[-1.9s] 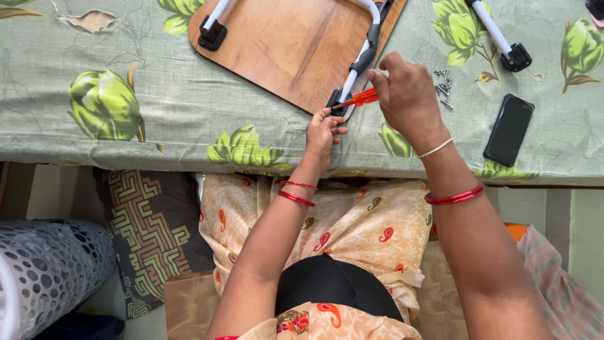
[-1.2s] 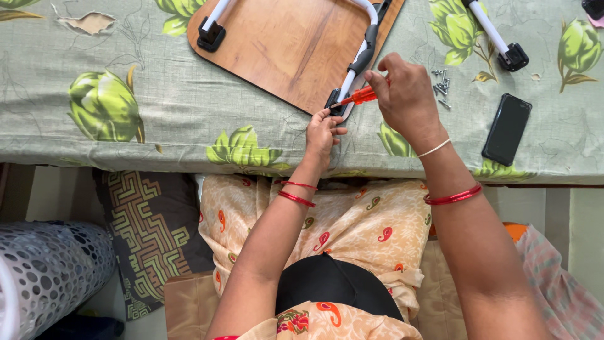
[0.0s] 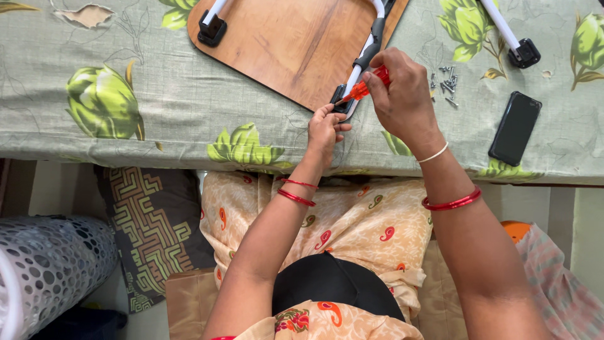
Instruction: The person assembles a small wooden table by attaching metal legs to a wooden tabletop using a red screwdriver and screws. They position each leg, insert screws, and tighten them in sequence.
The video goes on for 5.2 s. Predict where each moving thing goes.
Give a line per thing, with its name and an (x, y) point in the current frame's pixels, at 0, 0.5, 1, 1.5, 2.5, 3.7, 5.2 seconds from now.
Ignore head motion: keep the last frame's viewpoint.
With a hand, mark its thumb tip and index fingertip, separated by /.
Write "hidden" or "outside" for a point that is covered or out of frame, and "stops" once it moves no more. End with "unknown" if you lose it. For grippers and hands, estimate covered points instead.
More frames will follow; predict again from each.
red screwdriver: (361, 89) (374, 87) (406, 89) (452, 105) (467, 92) (378, 77) (374, 75)
white U-shaped metal leg: (378, 8) (378, 8) (378, 8) (378, 8) (378, 8) (337, 9) (348, 12)
small metal screw: hidden (328, 110) (343, 110) (378, 118) (408, 85) (340, 102) (341, 100)
left hand: (335, 118)/(334, 104) (324, 110)/(328, 107) (336, 106)/(343, 114) (366, 109)/(368, 123) (378, 114)/(376, 101) (355, 133)/(343, 110) (357, 132)/(346, 110)
right hand: (365, 72)/(375, 66) (386, 62)/(394, 62) (429, 62)/(434, 62) (484, 86)/(489, 79) (503, 82)/(506, 84) (389, 52)/(396, 51) (390, 49)/(399, 44)

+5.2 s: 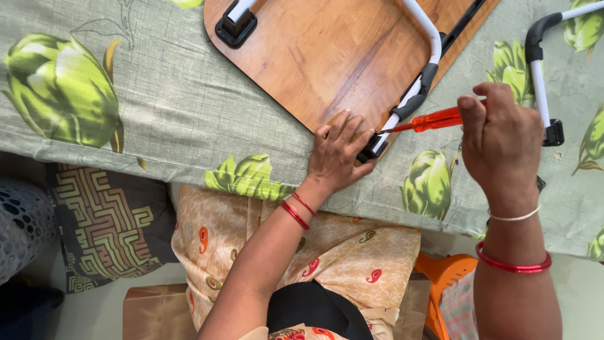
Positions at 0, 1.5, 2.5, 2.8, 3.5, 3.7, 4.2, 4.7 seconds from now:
red screwdriver: (431, 122) (436, 127) (430, 133) (435, 141) (442, 135) (441, 136) (444, 134) (460, 138)
white U-shaped metal leg: (417, 13) (408, 3) (411, 2) (412, 3) (404, 2) (402, 2) (400, 6) (400, 7)
left hand: (373, 160)/(369, 132) (372, 156)/(370, 136) (376, 154)/(374, 133) (382, 150)/(371, 135) (368, 134)/(376, 132) (365, 134)/(376, 134) (368, 132)/(368, 134) (371, 142)/(369, 142)
right hand: (466, 103)/(477, 100) (464, 120)/(469, 108) (446, 122)/(463, 107) (455, 126)/(474, 119) (469, 121)/(482, 130) (468, 123)/(480, 132) (476, 118)/(480, 130) (497, 122)/(499, 130)

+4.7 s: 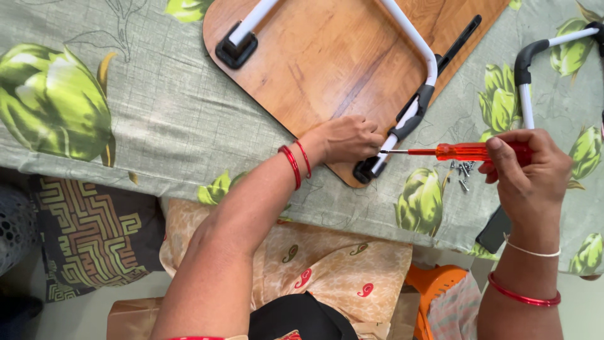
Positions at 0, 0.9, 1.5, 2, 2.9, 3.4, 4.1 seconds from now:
red screwdriver: (457, 152) (475, 160) (420, 180) (438, 171) (407, 130) (413, 140) (502, 210)
white U-shaped metal leg: (403, 21) (421, 20) (402, 30) (396, 30) (388, 14) (386, 11) (393, 22)
left hand: (368, 151)/(366, 151) (402, 193)/(384, 148) (344, 172)/(334, 152) (314, 117)/(335, 127) (256, 84)/(245, 74) (259, 82)/(252, 89) (414, 191)/(414, 182)
right hand: (494, 138)/(496, 146) (495, 161)/(489, 163) (383, 155)/(379, 151) (380, 130)/(384, 129) (363, 122)/(368, 122) (362, 127)/(368, 127) (414, 170)/(424, 167)

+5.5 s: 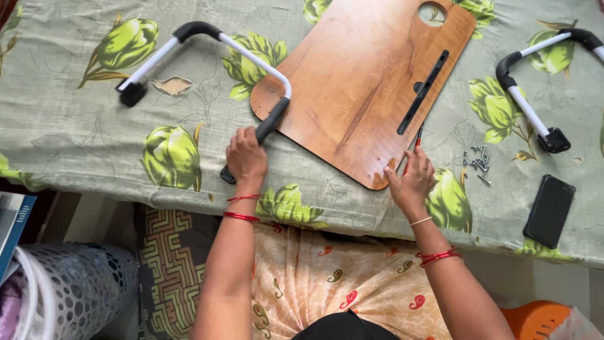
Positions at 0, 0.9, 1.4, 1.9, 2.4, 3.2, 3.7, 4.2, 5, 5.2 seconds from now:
white U-shaped metal leg: (251, 56) (244, 64) (244, 64) (241, 62) (294, 47) (330, 73) (339, 70) (336, 81) (329, 84) (328, 83)
left hand: (257, 144)/(252, 131) (323, 160)/(308, 131) (317, 155)/(310, 130) (254, 149)/(238, 134) (319, 149)/(300, 129) (326, 152)/(329, 166) (332, 155)/(337, 164) (336, 155)/(338, 173) (330, 159)/(325, 159) (330, 157)/(331, 163)
right hand: (386, 170)/(405, 154) (348, 148)/(372, 125) (381, 163)/(392, 142) (384, 161)/(393, 148) (353, 159)/(357, 147) (359, 150)/(362, 149) (363, 157)/(362, 149) (355, 158)/(360, 157) (349, 159)/(354, 159) (350, 159)/(359, 154)

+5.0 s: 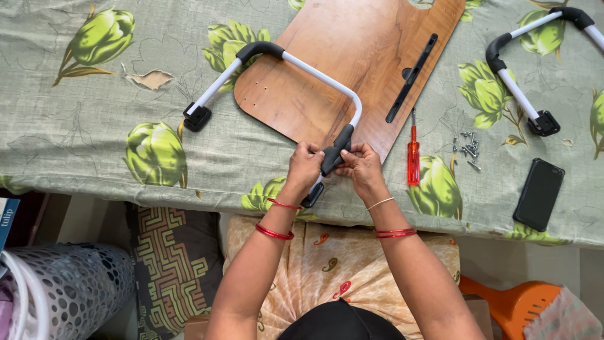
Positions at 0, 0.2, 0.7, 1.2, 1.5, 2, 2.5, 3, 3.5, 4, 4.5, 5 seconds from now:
red screwdriver: (413, 151) (413, 151) (413, 151) (413, 151) (413, 151) (413, 151) (413, 151) (413, 151) (413, 151) (413, 151) (415, 149) (429, 152)
white U-shaped metal leg: (317, 74) (316, 72) (316, 78) (360, 71) (382, 61) (375, 60) (372, 56) (360, 61) (355, 63) (361, 63) (365, 59) (373, 61)
wooden tabletop: (351, 59) (351, 59) (351, 59) (351, 59) (351, 59) (351, 59) (347, 71) (334, 79) (337, 85) stops
left hand: (323, 152)/(318, 152) (323, 150)/(324, 156) (337, 165)/(332, 160) (369, 160)/(363, 144) (357, 153)/(352, 147) (304, 153)/(283, 154) (309, 147)/(285, 146) (282, 157)/(273, 152) (340, 189)/(338, 171) (338, 189)/(338, 169) (368, 182)/(368, 160) (408, 184)/(414, 166)
right hand: (343, 151)/(348, 150) (343, 150)/(353, 145) (356, 136)/(351, 141) (388, 123)/(383, 130) (406, 114)/(404, 116) (380, 131)/(396, 117) (359, 157)/(360, 150) (345, 167)/(346, 160) (349, 167)/(349, 161) (349, 167)/(349, 160) (394, 162)/(400, 152) (427, 171)/(430, 160)

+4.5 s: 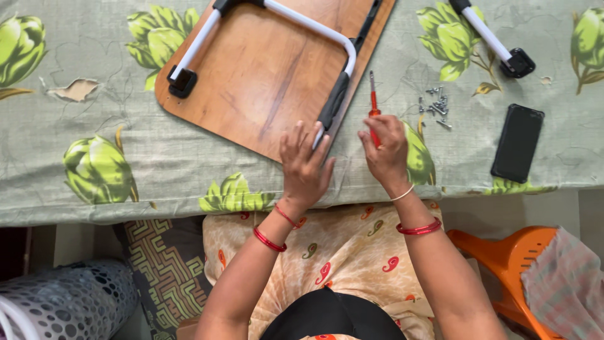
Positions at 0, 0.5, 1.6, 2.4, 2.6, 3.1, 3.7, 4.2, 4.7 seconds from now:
red screwdriver: (375, 115) (397, 114) (453, 123) (445, 123) (445, 127) (452, 131) (443, 135) (430, 137) (415, 139)
small metal screw: hidden hidden (420, 89) (396, 92) (393, 95) (397, 101) (386, 104) (371, 111) (358, 118)
left hand: (332, 159)/(326, 136) (379, 153)/(383, 132) (396, 155)/(387, 117) (375, 109)/(370, 91) (391, 107)/(382, 87) (393, 105)/(391, 100) (386, 102)/(392, 97) (368, 108)/(370, 91) (356, 114)/(356, 99)
right hand: (360, 132)/(365, 120) (400, 135)/(402, 122) (464, 143)/(461, 133) (468, 142)/(463, 135) (475, 147)/(470, 138) (482, 152)/(476, 145) (473, 154)/(467, 146) (459, 151)/(453, 144) (436, 151)/(435, 143)

